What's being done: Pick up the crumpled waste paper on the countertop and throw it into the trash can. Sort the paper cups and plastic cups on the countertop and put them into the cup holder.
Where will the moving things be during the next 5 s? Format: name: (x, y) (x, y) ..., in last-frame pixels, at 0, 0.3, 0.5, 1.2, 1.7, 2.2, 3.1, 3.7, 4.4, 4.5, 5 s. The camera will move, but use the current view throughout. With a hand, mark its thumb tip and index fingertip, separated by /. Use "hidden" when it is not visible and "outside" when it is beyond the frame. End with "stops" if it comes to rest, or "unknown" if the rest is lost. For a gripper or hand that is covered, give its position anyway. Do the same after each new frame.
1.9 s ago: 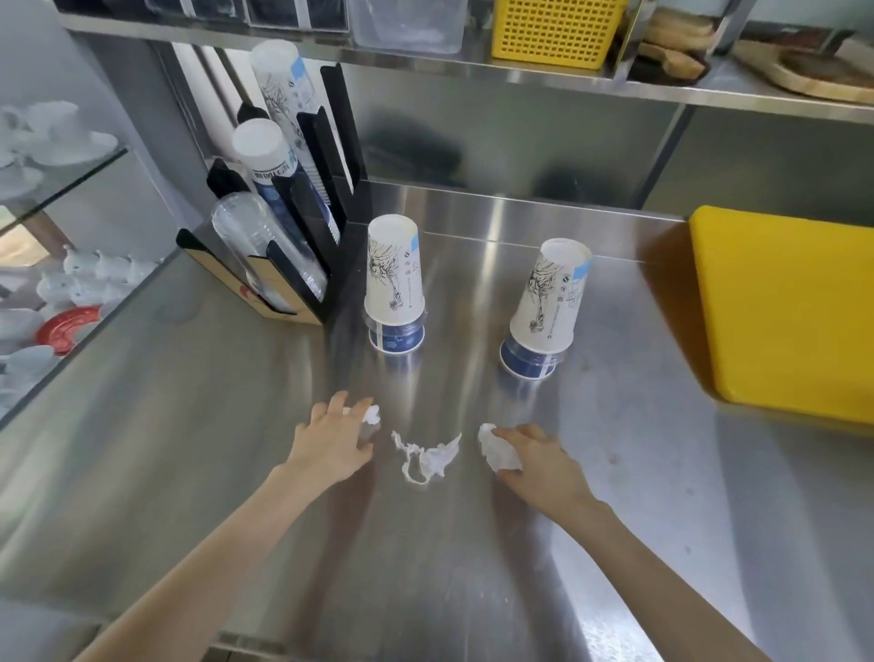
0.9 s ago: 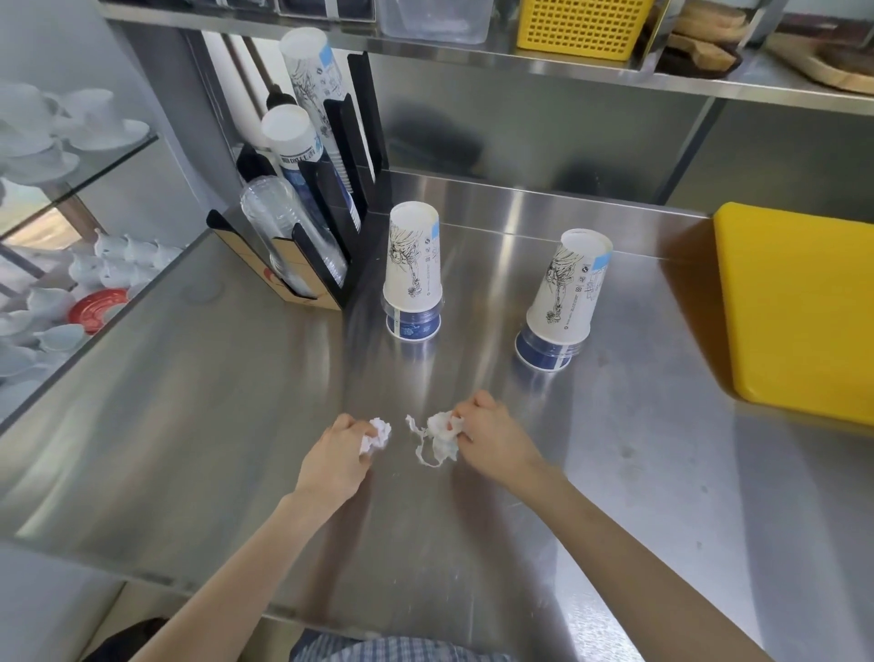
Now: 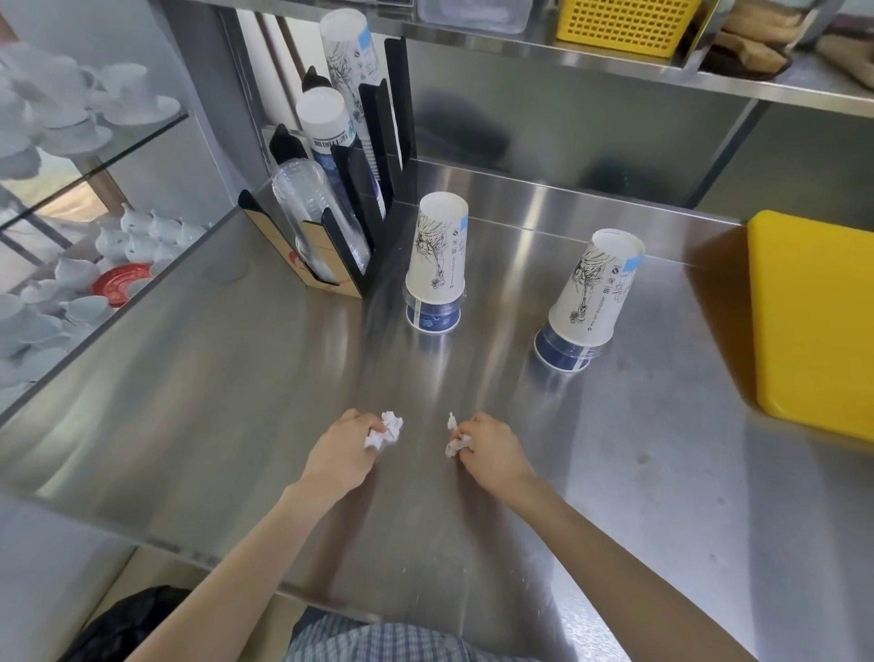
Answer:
crumpled white paper: (385, 431) (371, 433) (337, 447) outside outside outside outside outside stops
crumpled white paper: (459, 444) (473, 435) (445, 434) (102, 619) outside outside outside hidden hidden hidden hidden
torn white paper scrap: (452, 431) (467, 434) (439, 434) (118, 609) outside outside outside hidden hidden hidden hidden
left hand: (371, 440)/(384, 429) (362, 437)/(362, 432) (334, 448)/(330, 434) outside outside outside outside outside outside outside outside
right hand: (469, 443)/(451, 455) (478, 436)/(459, 441) (445, 435)/(430, 444) (96, 623)/(85, 628) outside outside outside outside outside outside outside

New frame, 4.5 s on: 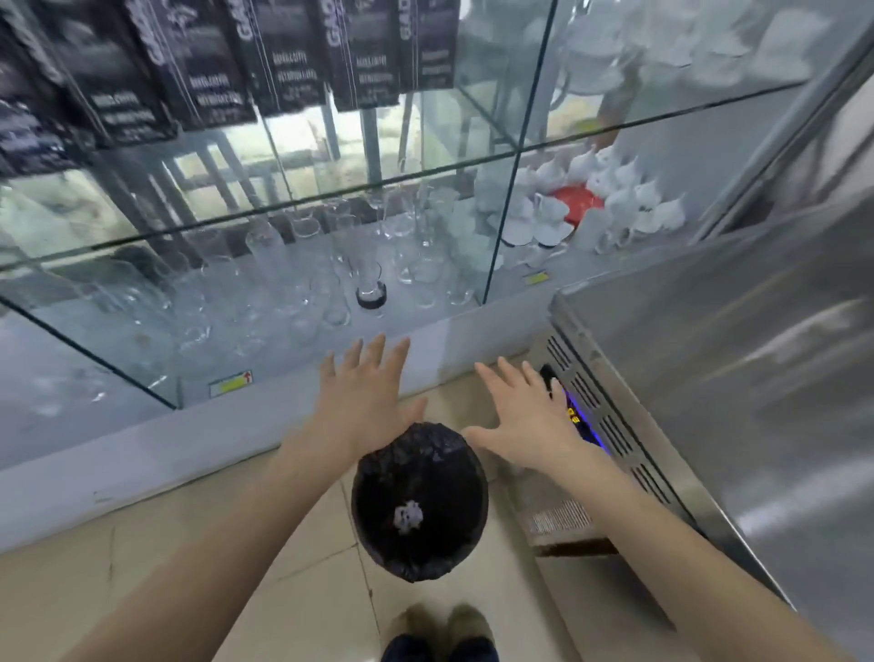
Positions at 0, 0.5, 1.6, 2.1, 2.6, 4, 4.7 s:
left hand: (424, 388)/(405, 326) (529, 299)/(513, 192) outside outside outside outside outside
right hand: (461, 420)/(476, 350) (570, 355)/(631, 240) outside outside outside outside outside

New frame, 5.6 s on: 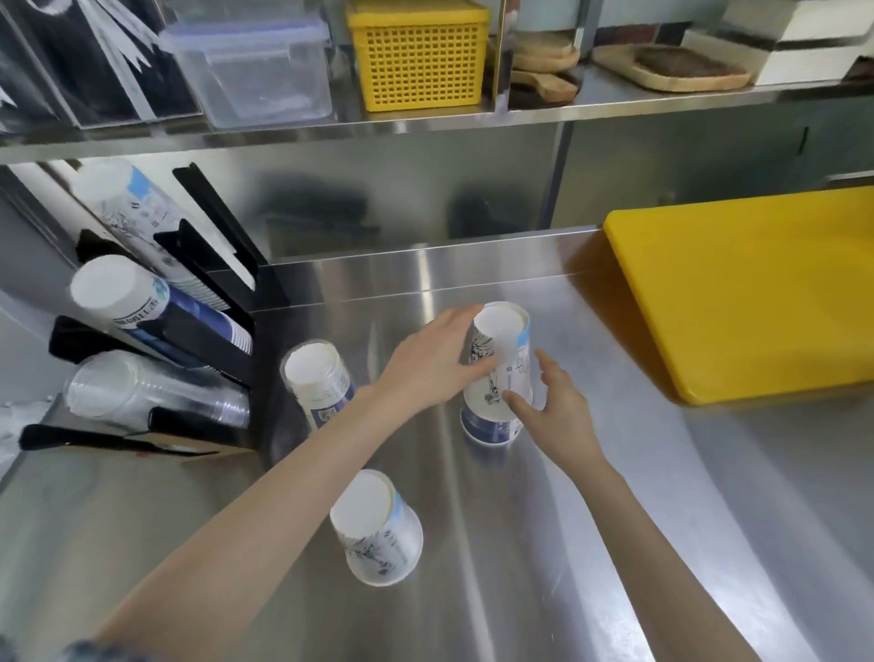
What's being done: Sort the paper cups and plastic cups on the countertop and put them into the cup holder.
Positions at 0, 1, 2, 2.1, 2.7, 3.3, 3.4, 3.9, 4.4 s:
white paper cup with tree print: (497, 359) (501, 321) (341, 504) (342, 513) (322, 540) stops
clear plastic cup: (318, 381) (318, 381) (318, 381) (318, 381) (318, 381) (318, 381) (313, 394) (300, 345) (424, 468)
left hand: (496, 354)/(484, 299) (505, 307)/(492, 273) (325, 525)/(312, 485) (324, 537)/(311, 496) (295, 524)/(281, 470) (311, 416)/(286, 381) (318, 404)/(297, 372) (300, 363)/(277, 309) (425, 490)/(386, 425)
right hand: (504, 391)/(530, 346) (496, 355)/(523, 309) (350, 557)/(362, 488) (349, 567)/(362, 498) (330, 555)/(346, 492) (327, 401)/(346, 355) (325, 396)/(341, 353) (319, 356)/(330, 300) (437, 494)/(434, 440)

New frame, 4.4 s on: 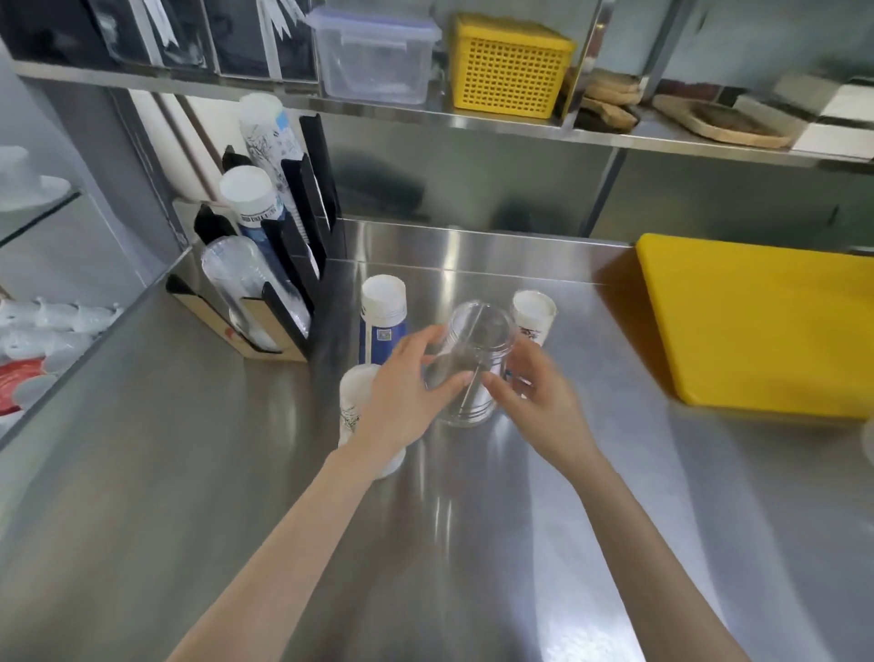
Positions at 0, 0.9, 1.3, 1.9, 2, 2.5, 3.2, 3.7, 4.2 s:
clear plastic cup: (470, 362) (485, 448) (485, 448) (485, 448) (485, 448) (485, 448) hidden hidden hidden
clear plastic cup: (533, 317) (533, 317) (533, 317) (532, 290) (540, 280) (510, 370) (489, 436) (484, 443) (484, 443)
left hand: (471, 371)/(447, 324) (491, 388)/(473, 374) (507, 347)/(482, 320) (531, 305)/(513, 267) (536, 294)/(515, 253) (511, 392)/(489, 340) (494, 448)/(472, 398) (519, 338)/(510, 294) (524, 324)/(521, 291)
right hand: (481, 373)/(488, 330) (547, 417)/(536, 382) (543, 338)/(551, 306) (554, 298)/(565, 261) (564, 284)/(578, 246) (552, 382)/(551, 337) (533, 441)/(522, 401) (537, 370)/(545, 338) (533, 342)/(533, 317)

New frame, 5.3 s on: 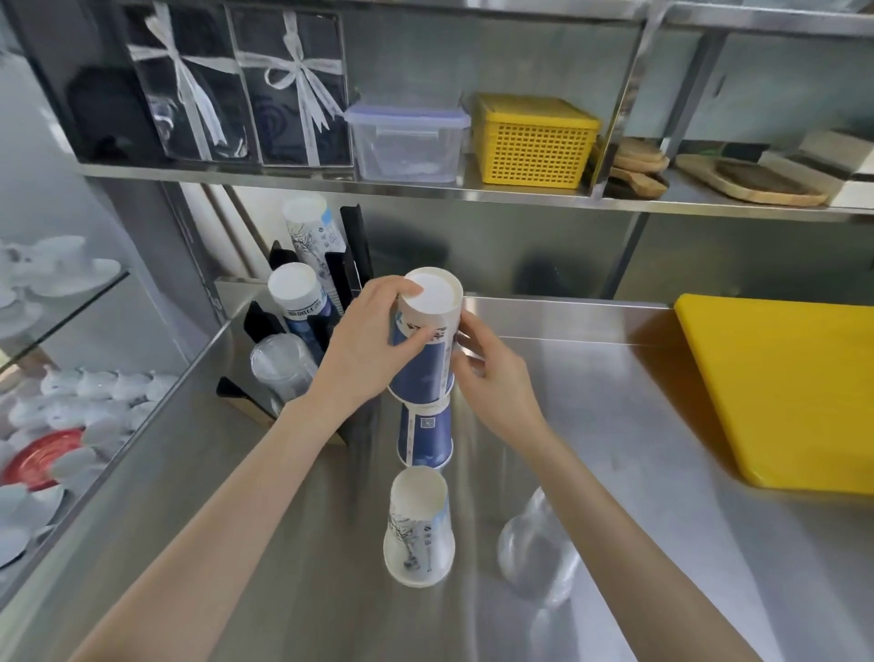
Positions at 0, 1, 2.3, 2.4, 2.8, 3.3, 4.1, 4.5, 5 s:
blue and white paper cup: (425, 336) (421, 408) (420, 343) (409, 328) (309, 241) (294, 254) (293, 292) stops
left hand: (426, 328)/(412, 289) (417, 430)/(390, 378) (421, 395)/(395, 351) (400, 381)/(375, 332) (295, 299)/(271, 249) (289, 301)/(273, 268) (287, 295)/(279, 252) (288, 300)/(286, 248) (345, 428)/(337, 352)
right hand: (449, 340)/(450, 305) (422, 421)/(449, 379) (394, 371)/(430, 311) (379, 357)/(415, 289) (277, 272)/(308, 197) (269, 273)/(292, 223) (302, 308)/(302, 266) (311, 316)/(316, 256) (381, 472)/(394, 395)

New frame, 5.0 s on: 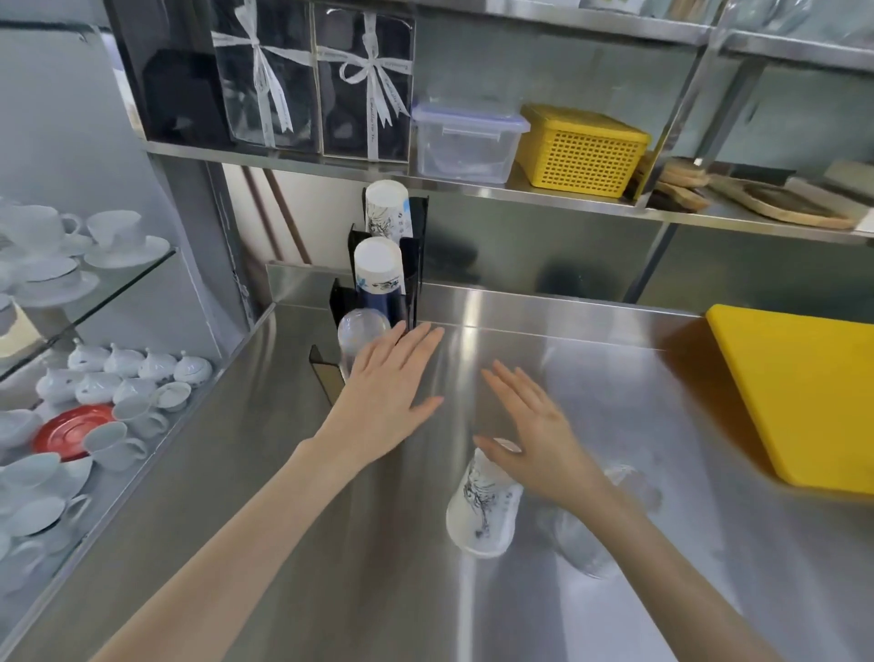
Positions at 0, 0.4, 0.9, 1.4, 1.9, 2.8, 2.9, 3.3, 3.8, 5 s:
white paper cup with tree print: (485, 500) (485, 500) (488, 491) (489, 434) (448, 264) (389, 170) (389, 193) (387, 212) stops
left hand: (444, 394)/(440, 323) (477, 535)/(452, 451) (488, 534)/(470, 474) (489, 477)/(466, 410) (443, 313)/(418, 245) (388, 210)/(371, 162) (389, 229)/(375, 185) (386, 220)/(376, 182) (387, 213)/(377, 162) (596, 461)/(578, 382)
right hand: (473, 438)/(485, 368) (478, 517)/(498, 438) (478, 505)/(499, 449) (481, 448)/(506, 386) (458, 268)/(472, 203) (390, 162)/(394, 118) (390, 183)/(394, 141) (398, 203)/(401, 172) (413, 219)/(419, 172) (624, 479)/(623, 405)

